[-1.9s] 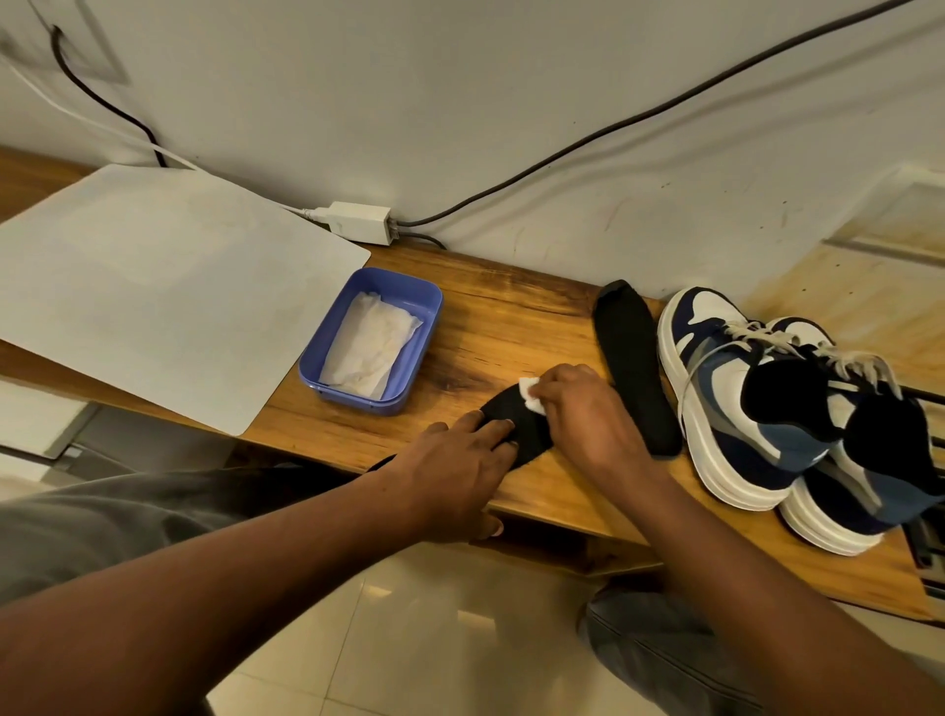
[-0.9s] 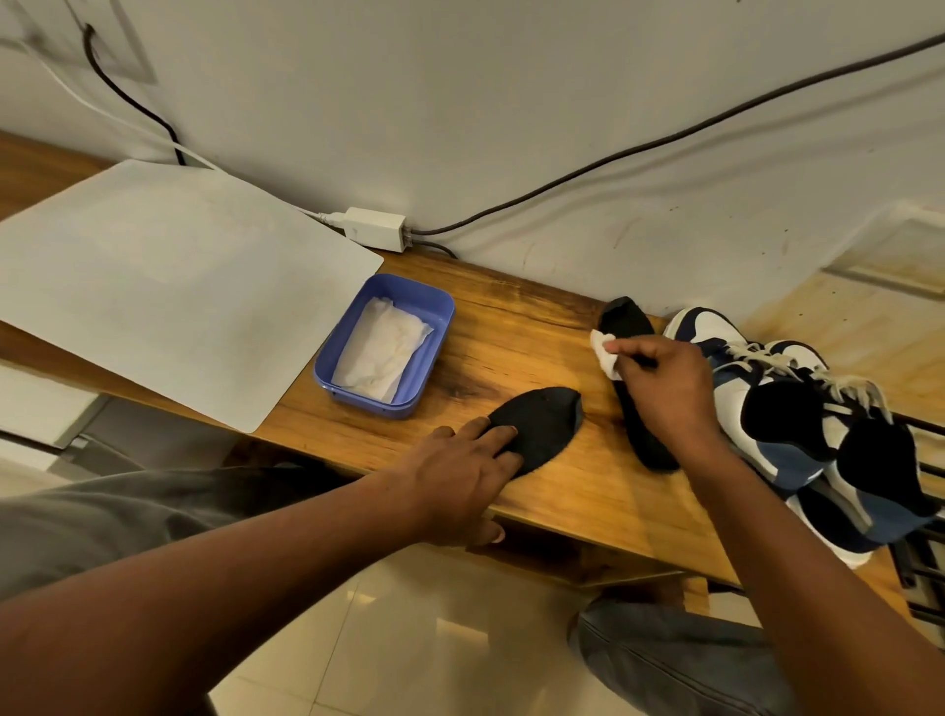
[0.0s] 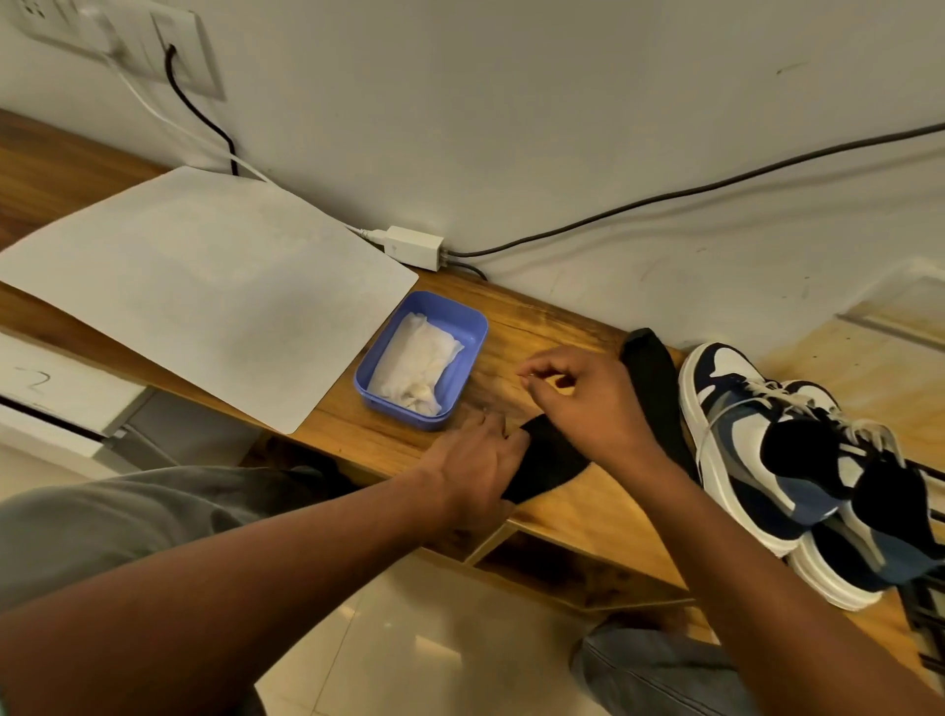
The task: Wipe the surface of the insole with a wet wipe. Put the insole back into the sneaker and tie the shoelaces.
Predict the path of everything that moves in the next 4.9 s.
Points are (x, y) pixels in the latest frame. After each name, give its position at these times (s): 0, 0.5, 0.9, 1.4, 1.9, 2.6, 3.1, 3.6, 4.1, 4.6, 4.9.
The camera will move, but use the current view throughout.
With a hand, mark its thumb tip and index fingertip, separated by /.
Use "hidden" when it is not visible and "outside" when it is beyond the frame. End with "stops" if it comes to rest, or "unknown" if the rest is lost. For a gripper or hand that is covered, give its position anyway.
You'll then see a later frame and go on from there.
black insole: (529, 465) (540, 447) (624, 448) (733, 434) outside outside outside (782, 449) (693, 442) (610, 418) (615, 419)
navy and white sneaker: (856, 499) (856, 499) (856, 499) (856, 499) (857, 514) (862, 512) (808, 462) (580, 438) (580, 445) (573, 445) (571, 434)
left hand: (515, 507)/(525, 438) (574, 469)/(539, 388) (600, 455)/(603, 438) (717, 450)/(709, 425) outside outside outside (618, 371)/(599, 372) stops
right hand: (538, 383)/(528, 374) (627, 447)/(617, 458) (637, 439)/(626, 423) (709, 463)/(747, 395) outside outside outside (767, 485)/(789, 428) (731, 462)/(733, 441) (609, 425)/(623, 412) (603, 438)/(626, 405)

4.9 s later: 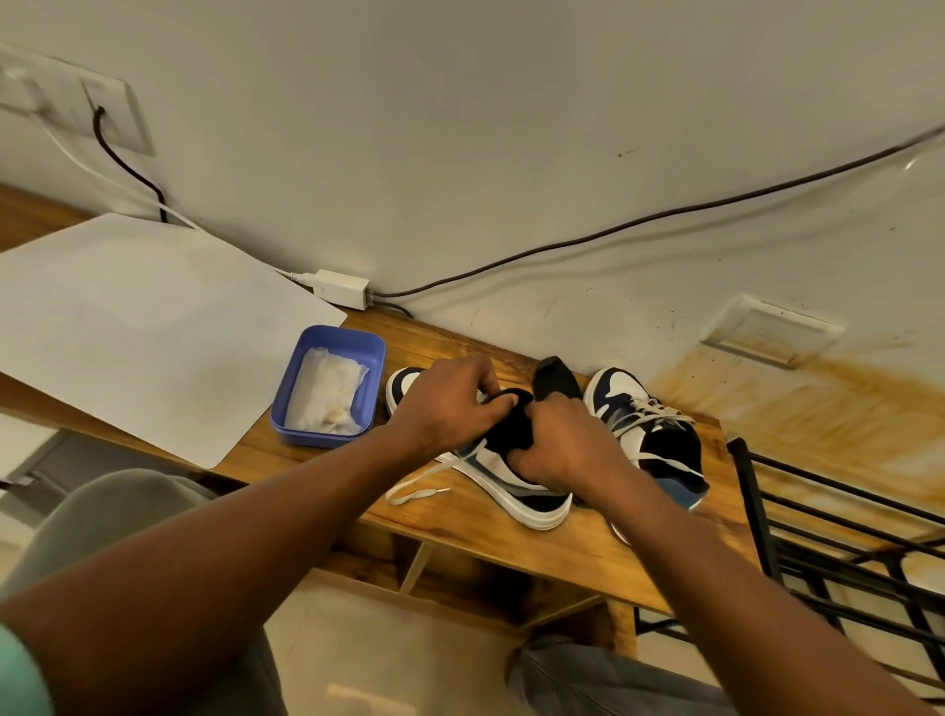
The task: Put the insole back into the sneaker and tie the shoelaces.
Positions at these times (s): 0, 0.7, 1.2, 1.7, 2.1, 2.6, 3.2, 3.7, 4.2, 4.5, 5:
navy and white sneaker: (484, 453) (486, 455) (485, 456) (485, 456) (485, 456) (489, 457) (506, 489) (502, 482) (510, 480) stops
left hand: (515, 392)/(494, 392) (514, 393)/(495, 390) (515, 396)/(496, 394) (514, 396)/(497, 392) (516, 396)/(498, 393) (520, 398)/(503, 396) (529, 430)/(529, 413) (495, 448)/(473, 440) (459, 338)/(429, 376) (486, 314)/(484, 347) (529, 369)/(542, 371)
right hand: (501, 453)/(523, 423) (517, 442)/(532, 435) (533, 436)/(521, 441) (532, 474)/(521, 474) (522, 464)/(520, 469) (522, 467)/(519, 470) (581, 445)/(571, 425) (526, 469)/(540, 461) (624, 391)/(606, 416) (601, 379)/(591, 372) (568, 317)/(535, 338)

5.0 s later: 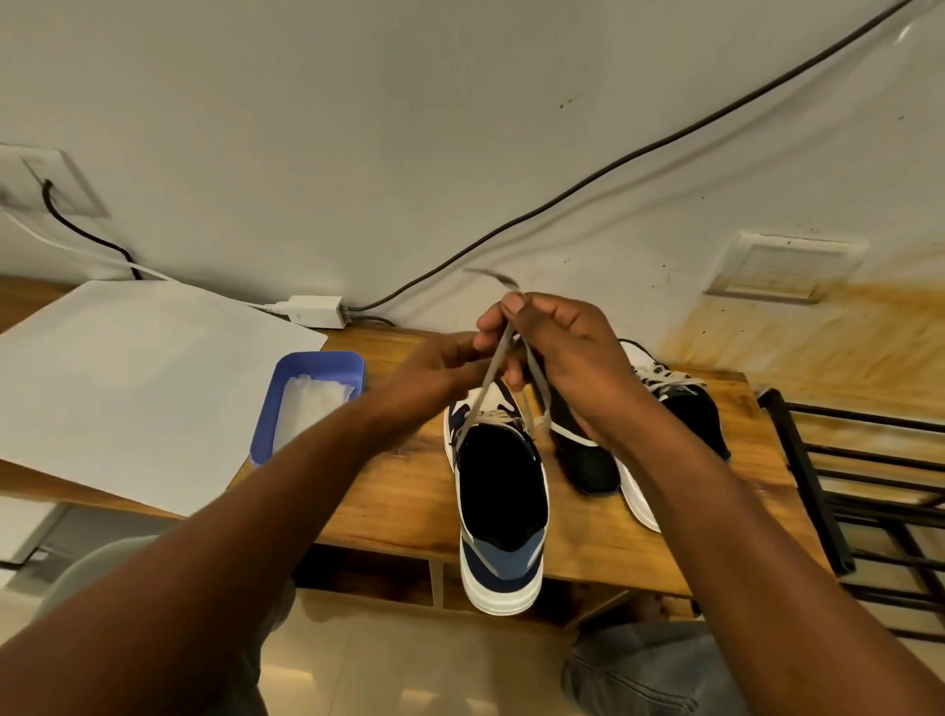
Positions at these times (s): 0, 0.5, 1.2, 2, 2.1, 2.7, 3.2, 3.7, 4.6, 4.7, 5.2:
left hand: (495, 360)/(511, 360) (420, 383)/(405, 399) (518, 392)/(515, 399) (483, 387)/(477, 390) (487, 381)/(483, 385) (504, 373)/(499, 390) (505, 369)/(499, 387) (495, 381)/(480, 397) (458, 358)/(478, 369) (465, 349)/(485, 353) (504, 382)/(522, 374)
right hand: (514, 298)/(483, 328) (642, 314)/(608, 331) (640, 305)/(605, 309) (488, 391)/(477, 367) (500, 385)/(495, 374) (492, 408)/(500, 402) (524, 397)/(515, 377) (616, 379)/(607, 367) (541, 436)/(533, 437) (542, 437)/(534, 439) (559, 391)/(539, 393)

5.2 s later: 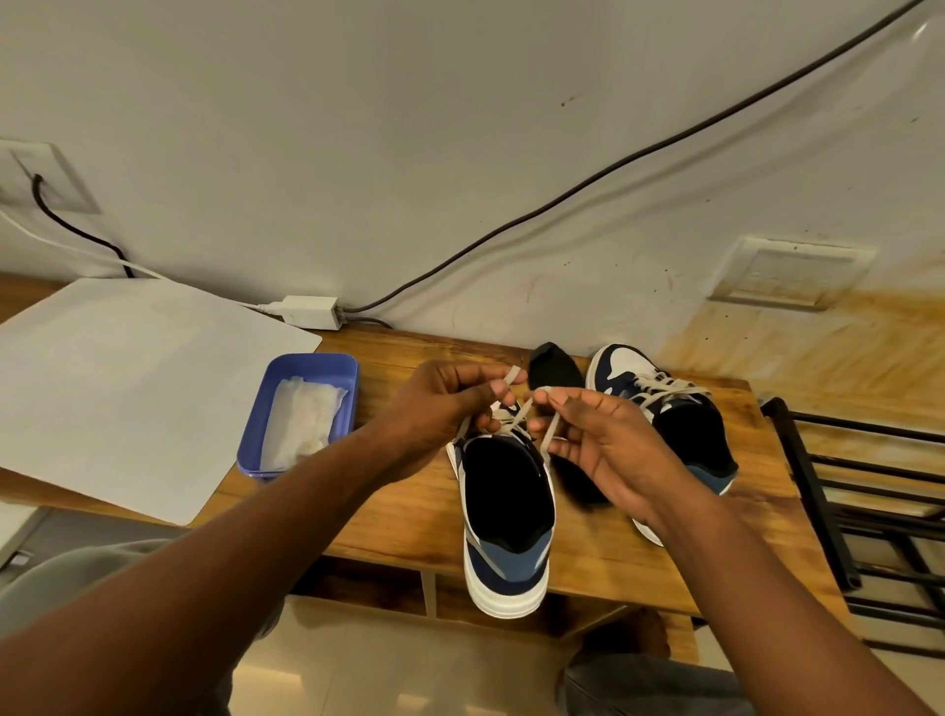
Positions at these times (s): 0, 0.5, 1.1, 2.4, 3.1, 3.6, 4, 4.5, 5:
navy and white sneaker: (503, 487) (505, 489) (505, 488) (503, 489) (501, 488) (502, 487) (502, 489) (822, 373) (786, 484)
navy and white sneaker: (664, 422) (664, 422) (664, 422) (664, 422) (664, 422) (664, 422) (664, 422) (664, 422) (676, 451)
left hand: (499, 388)/(518, 380) (516, 408)/(508, 368) (507, 396)/(506, 393) (494, 391)/(492, 388) (451, 418)/(444, 431) (469, 449)/(453, 447) (482, 510)/(470, 462) (582, 450)/(578, 417) (684, 436)/(630, 388)
right hand: (556, 398)/(535, 400) (522, 406)/(512, 385) (528, 392)/(511, 392) (496, 416)/(503, 388) (574, 431)/(573, 449) (520, 479)/(526, 459) (527, 493)/(528, 475) (870, 409)/(880, 418) (821, 482)/(802, 466)

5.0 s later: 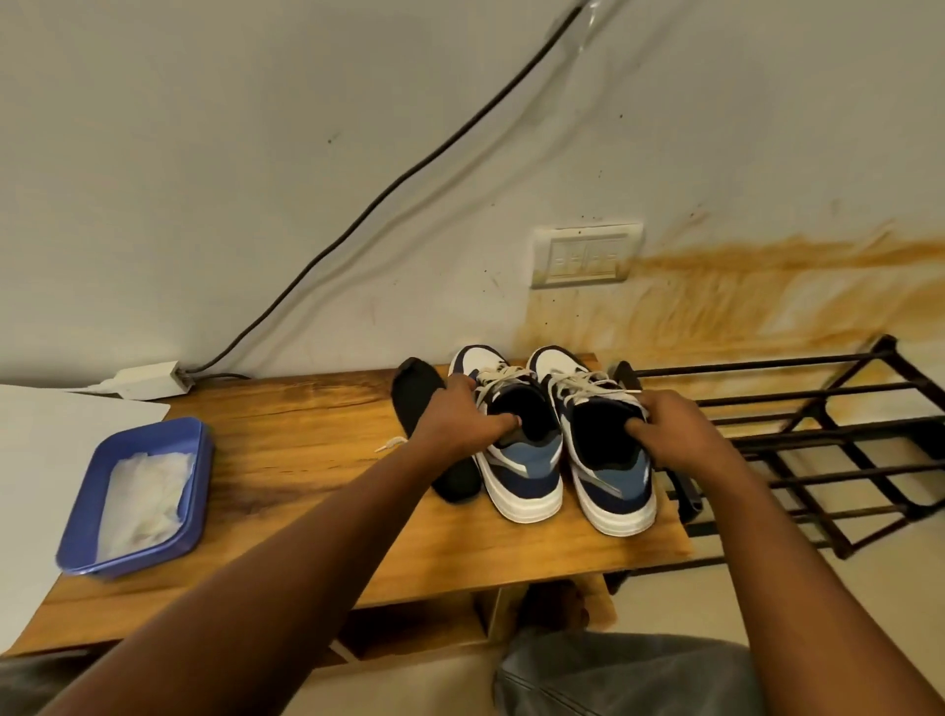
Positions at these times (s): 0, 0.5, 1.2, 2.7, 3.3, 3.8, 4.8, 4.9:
black insole: (418, 406) (418, 406) (421, 430) (471, 443) (458, 441) (440, 469) (325, 476) (315, 475)
navy and white sneaker: (595, 438) (571, 422) stops
navy and white sneaker: (509, 433) (487, 418) (274, 475) (317, 500) (317, 491) (304, 496) (278, 515) (279, 514)
left hand: (517, 418)/(473, 384) (434, 368)/(436, 362) (225, 430)/(225, 421) (329, 457)/(313, 410) (286, 400)/(277, 421) (323, 464)/(308, 446) (315, 443)/(299, 452) (316, 443)/(299, 452)
right hand: (634, 429)/(622, 418) (649, 357)/(664, 316) (394, 440)/(443, 396) (450, 420)/(459, 391) (431, 425)/(443, 386) (404, 484)/(404, 414) (301, 484)/(327, 464) (302, 506)/(342, 464)

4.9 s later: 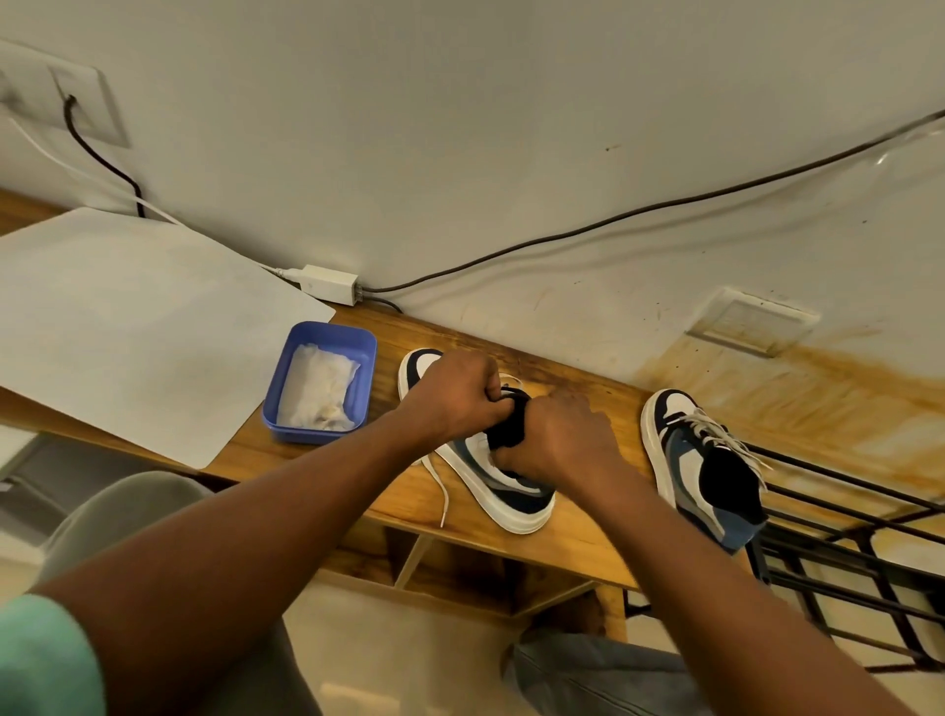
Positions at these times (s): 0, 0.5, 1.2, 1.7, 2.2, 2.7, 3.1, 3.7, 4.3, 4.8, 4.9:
black insole: (509, 430) (520, 441) (507, 450) hidden hidden hidden hidden hidden hidden hidden hidden
navy and white sneaker: (480, 450) (483, 450) (481, 449) (476, 446) (513, 466) (521, 467) (532, 469) (520, 468) (536, 467) stops
left hand: (511, 402)/(494, 403) (511, 399)/(495, 401) (503, 401)/(494, 398) (505, 403)/(493, 402) (527, 409)/(513, 404) (520, 452)/(494, 424) (520, 438)/(487, 439) (492, 379)/(462, 393) (549, 360)/(551, 371) (555, 385)/(568, 396) (548, 351)/(560, 370)
right hand: (497, 451)/(528, 428) (524, 450)/(542, 439) (518, 441)/(511, 451) (499, 519)/(521, 497) (573, 389)/(561, 407) (552, 422)/(550, 430) (700, 383)/(698, 389) (567, 434)/(558, 431) (528, 395)/(516, 403) (603, 331)/(575, 347) (621, 329)/(592, 343)

